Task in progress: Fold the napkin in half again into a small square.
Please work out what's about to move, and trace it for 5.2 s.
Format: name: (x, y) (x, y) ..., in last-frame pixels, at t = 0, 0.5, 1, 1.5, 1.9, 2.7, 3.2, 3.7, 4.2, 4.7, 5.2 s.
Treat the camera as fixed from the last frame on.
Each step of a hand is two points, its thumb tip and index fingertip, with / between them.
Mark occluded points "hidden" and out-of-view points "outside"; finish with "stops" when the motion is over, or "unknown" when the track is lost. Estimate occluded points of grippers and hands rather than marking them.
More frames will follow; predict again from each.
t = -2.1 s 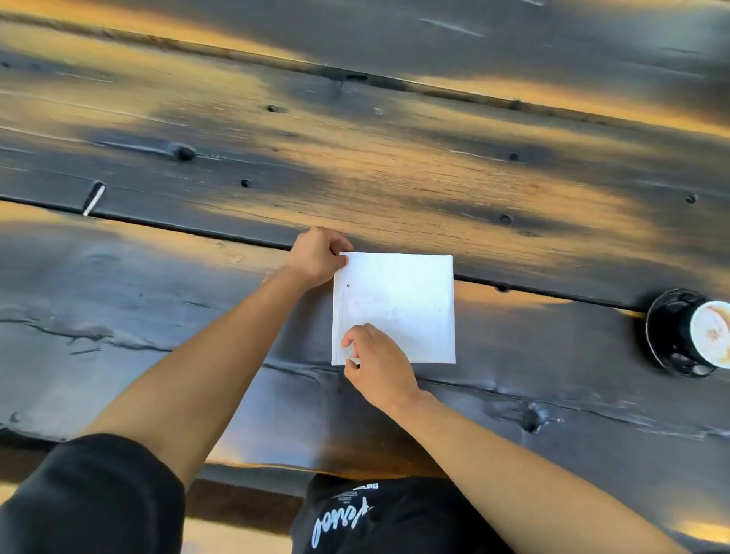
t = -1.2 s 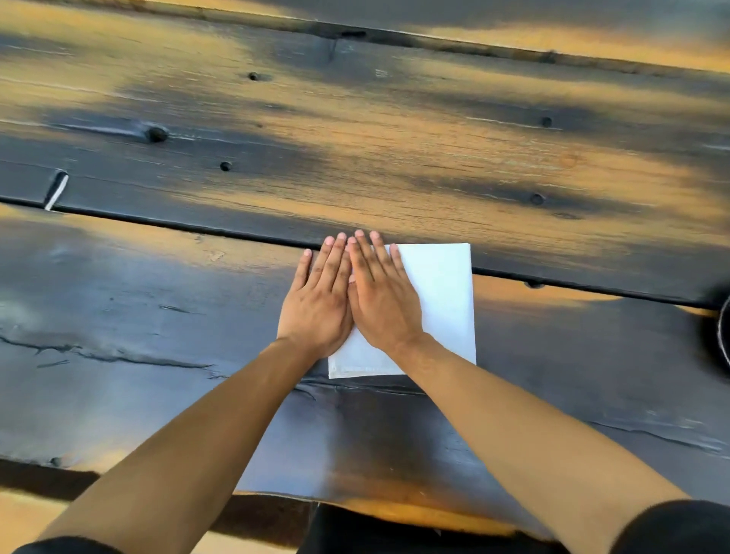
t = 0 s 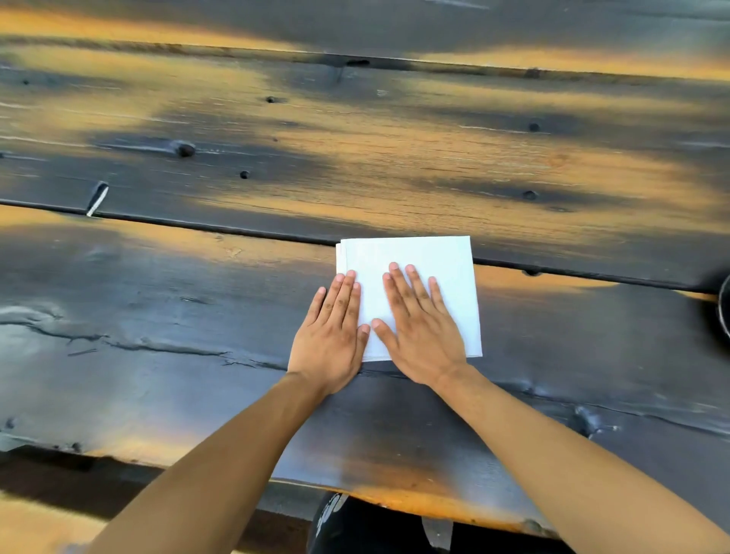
white paper napkin: (408, 298) (405, 299) (406, 299) (405, 297) (405, 299) (420, 314) (428, 317) (431, 303) (429, 295) (427, 294) (425, 290)
left hand: (362, 322)/(350, 283) (361, 312)/(355, 276) (361, 286)/(347, 248) (357, 282)/(344, 250) (336, 334)/(320, 321) (392, 378)/(395, 335) (364, 359)/(365, 348) (374, 322)/(360, 329) (364, 279)/(353, 297) (364, 276)/(352, 290) (363, 281)/(350, 290)
right hand: (385, 317)/(400, 274) (429, 311)/(451, 267) (393, 286)/(408, 245) (454, 282)/(483, 252) (471, 329)/(485, 319) (463, 356)/(482, 321) (503, 383)/(476, 341) (495, 337)/(496, 339) (498, 285)/(510, 317) (495, 269)/(499, 289) (489, 258)/(497, 292)

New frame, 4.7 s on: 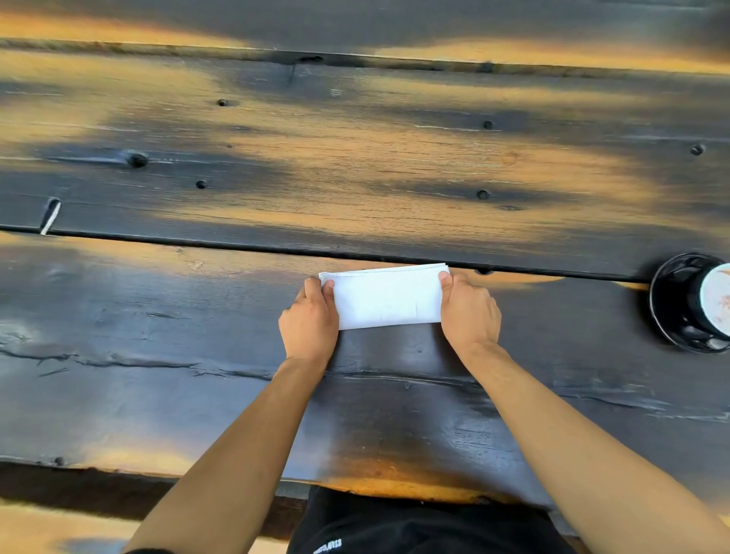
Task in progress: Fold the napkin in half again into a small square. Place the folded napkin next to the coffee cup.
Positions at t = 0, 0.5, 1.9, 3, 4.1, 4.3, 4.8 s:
white paper napkin: (386, 297) (384, 294) (381, 297) (388, 296) (406, 336) (402, 337) (409, 343)
left hand: (325, 284)/(314, 296) (324, 288)/(313, 297) (333, 312)/(317, 275) (334, 313)/(318, 277) (364, 323)/(365, 306) (384, 393)/(398, 383) (385, 421)/(394, 392)
right hand: (447, 272)/(454, 288) (442, 261)/(451, 292) (397, 298)/(414, 255) (416, 281)/(438, 243) (424, 381)/(427, 350) (449, 369)/(435, 343) (436, 380)/(450, 359)

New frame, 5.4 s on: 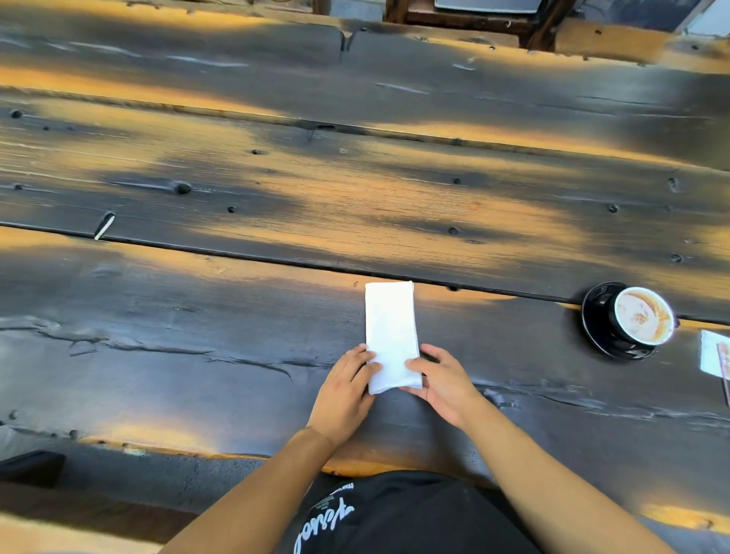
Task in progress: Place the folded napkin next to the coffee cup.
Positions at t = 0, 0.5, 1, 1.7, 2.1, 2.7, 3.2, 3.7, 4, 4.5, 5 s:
white paper napkin: (392, 337) (390, 338) (398, 327) (398, 317) (396, 314) (395, 318) (397, 315) (392, 318) (392, 319) (395, 315) (398, 318)
left hand: (373, 389)/(377, 366) (371, 380)/(373, 366) (372, 362)/(373, 340) (375, 309)/(369, 321) (375, 305)/(369, 318) (377, 311)/(366, 313) (290, 325)/(270, 312) (284, 310)/(262, 285) stops
right hand: (406, 363)/(411, 348) (416, 382)/(403, 353) (416, 362)/(410, 343) (417, 309)/(422, 321) (416, 304)/(421, 315) (417, 309)/(424, 314) (411, 298)/(414, 279) (386, 296)/(406, 272) (386, 299)/(406, 273) (372, 299)/(382, 269) (355, 300)/(377, 269)

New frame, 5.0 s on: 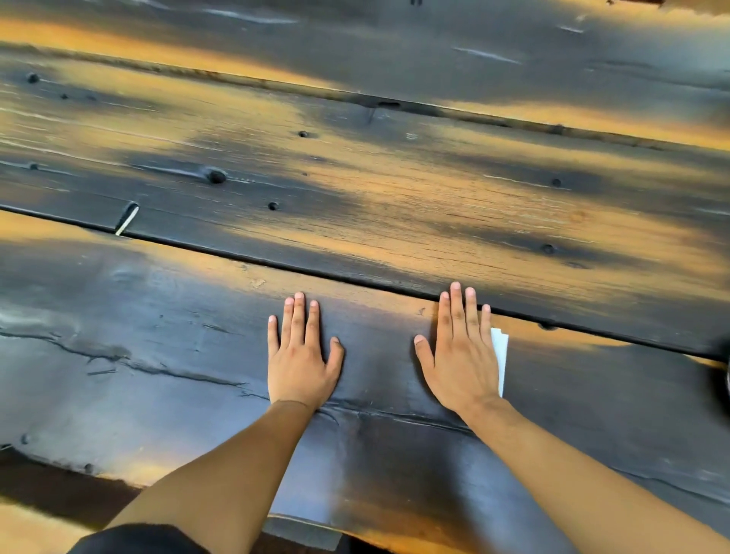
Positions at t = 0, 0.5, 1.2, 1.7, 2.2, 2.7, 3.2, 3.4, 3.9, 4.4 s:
white paper napkin: (477, 363) (475, 364) (466, 360) (472, 364) (476, 370) (512, 397) (632, 467) (661, 470) (662, 389) (650, 360)
left hand: (330, 338)/(307, 304) (330, 339)/(307, 303) (330, 338)/(307, 304) (356, 328)/(350, 319) (443, 349)/(439, 366) (486, 375)/(488, 385) (603, 460)/(601, 460) (633, 463)/(627, 462) (625, 381)/(628, 375) (617, 351)/(615, 347)
right hand: (422, 334)/(451, 295) (406, 338)/(433, 296) (434, 341)/(461, 303) (522, 367)/(535, 351) (508, 382)/(521, 397) (539, 414)/(544, 416) (665, 475)/(654, 468) (698, 481)/(687, 472) (703, 408)/(681, 397) (685, 382)/(674, 370)

